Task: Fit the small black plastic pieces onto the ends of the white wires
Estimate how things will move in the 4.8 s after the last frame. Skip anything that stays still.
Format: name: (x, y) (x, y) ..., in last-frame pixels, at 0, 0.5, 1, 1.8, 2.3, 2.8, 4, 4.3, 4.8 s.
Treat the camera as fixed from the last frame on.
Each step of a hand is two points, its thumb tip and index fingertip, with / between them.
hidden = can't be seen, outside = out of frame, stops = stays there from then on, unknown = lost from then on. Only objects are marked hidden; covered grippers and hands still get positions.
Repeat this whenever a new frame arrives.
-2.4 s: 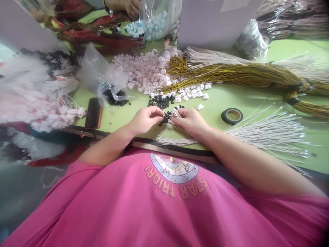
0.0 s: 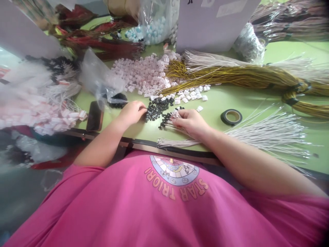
small black plastic piece: hidden (149, 109) (168, 120) (169, 121) (169, 122) (169, 123) hidden hidden hidden
small black plastic piece: hidden hidden hidden hidden hidden hidden (148, 118) (168, 122) (170, 122)
left hand: (147, 110)/(146, 110) (151, 110)/(150, 110) (171, 124)/(166, 120) (172, 126)/(168, 124) (171, 127)/(168, 123) (170, 126)/(169, 123) (149, 121)/(148, 119) (170, 126)/(169, 122) (172, 126)/(168, 121)
right hand: (172, 121)/(175, 124) (174, 123)/(175, 124) (173, 120)/(176, 123) (172, 123)/(178, 126) (170, 124)/(176, 127) (172, 123)/(177, 126) (175, 127)/(175, 127) (173, 125)/(175, 127) (172, 123)/(177, 127)

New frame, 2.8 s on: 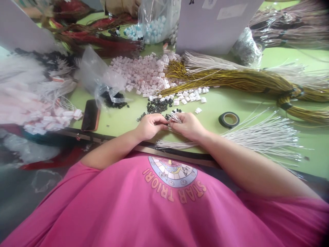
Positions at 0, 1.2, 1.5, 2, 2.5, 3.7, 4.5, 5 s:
small black plastic piece: hidden (147, 119) (167, 123) (168, 124) (169, 125) hidden hidden hidden
left hand: (169, 127)/(168, 124) (147, 122)/(146, 119) (169, 127)/(167, 123) (171, 128)/(167, 123) (171, 128)/(169, 124) (157, 124)/(161, 121) (165, 124)/(166, 121) (171, 126)/(169, 121)

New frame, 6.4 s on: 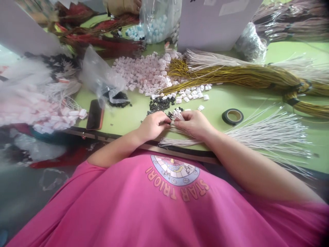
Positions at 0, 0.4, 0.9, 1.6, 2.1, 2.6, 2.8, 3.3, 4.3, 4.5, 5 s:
small black plastic piece: hidden hidden (150, 114) (173, 122) (174, 124) (174, 125) hidden hidden hidden hidden hidden
small black plastic piece: hidden hidden hidden hidden hidden (142, 123) (142, 123) (144, 124) (170, 124) stops
left hand: (169, 125)/(170, 124) (147, 115)/(147, 115) (149, 115)/(150, 116) (174, 125)/(172, 122) (176, 126)/(173, 122) (176, 128)/(175, 124) (173, 128)/(174, 125) (142, 125)/(143, 123) (170, 125)/(168, 121) stops

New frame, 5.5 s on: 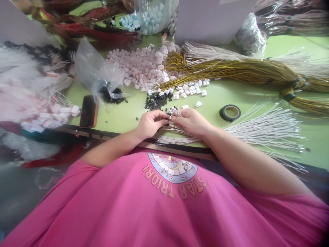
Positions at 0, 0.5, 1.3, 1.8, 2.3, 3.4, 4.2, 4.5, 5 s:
small black plastic piece: hidden hidden hidden hidden (140, 118) (167, 118) stops
left hand: (169, 122)/(168, 119) (168, 124)/(169, 122) (169, 125)/(169, 122) (156, 120)/(160, 117) (138, 119)/(140, 119) (169, 121)/(166, 117) stops
right hand: (171, 119)/(176, 125) (170, 121)/(178, 126) (171, 122)/(178, 126) (173, 121)/(174, 122) (174, 122)/(177, 124) (177, 121)/(180, 125) stops

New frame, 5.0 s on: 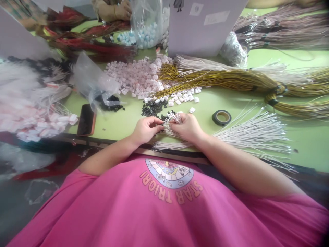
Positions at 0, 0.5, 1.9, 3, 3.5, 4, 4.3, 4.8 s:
small black plastic piece: hidden hidden hidden hidden (144, 111) (154, 119) (162, 122) (163, 123)
left hand: (165, 127)/(162, 124) (166, 129)/(165, 128) (165, 126)/(166, 121) (167, 128)/(167, 127) (145, 114)/(145, 113) (152, 120)/(154, 119) (161, 125)/(160, 122) (164, 126)/(162, 123)
right hand: (173, 125)/(176, 129) (170, 127)/(171, 131) (169, 126)/(172, 129) (168, 127)/(172, 131) (170, 127)/(169, 128) (171, 126)/(176, 130) (169, 126)/(167, 127) (170, 126)/(168, 129)

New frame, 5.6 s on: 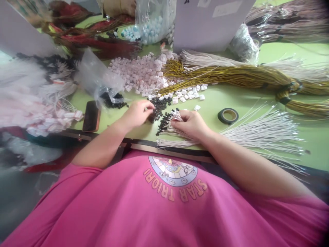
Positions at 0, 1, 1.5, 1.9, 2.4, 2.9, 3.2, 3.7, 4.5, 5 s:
small black plastic piece: (154, 109) (169, 120) (170, 120) (170, 118) (171, 123) hidden hidden hidden hidden hidden
small black plastic piece: hidden hidden hidden hidden hidden hidden hidden (150, 103) (167, 121) (167, 122)
left hand: (153, 111)/(155, 110) (170, 123)/(168, 120) (171, 121)/(170, 123) (171, 119)/(171, 120) (172, 126)/(172, 122) (172, 127)/(173, 124) (169, 128)/(171, 126) (150, 106)/(151, 105) (164, 123)/(167, 122) (169, 127)/(167, 121)
right hand: (173, 123)/(174, 125) (176, 125)/(178, 126) (175, 125)/(178, 128) (172, 124)/(177, 128) (174, 124)/(178, 128) (174, 124)/(182, 128) (175, 124)/(179, 127) (171, 123)/(174, 128) (173, 123)/(179, 128) (172, 123)/(176, 129)

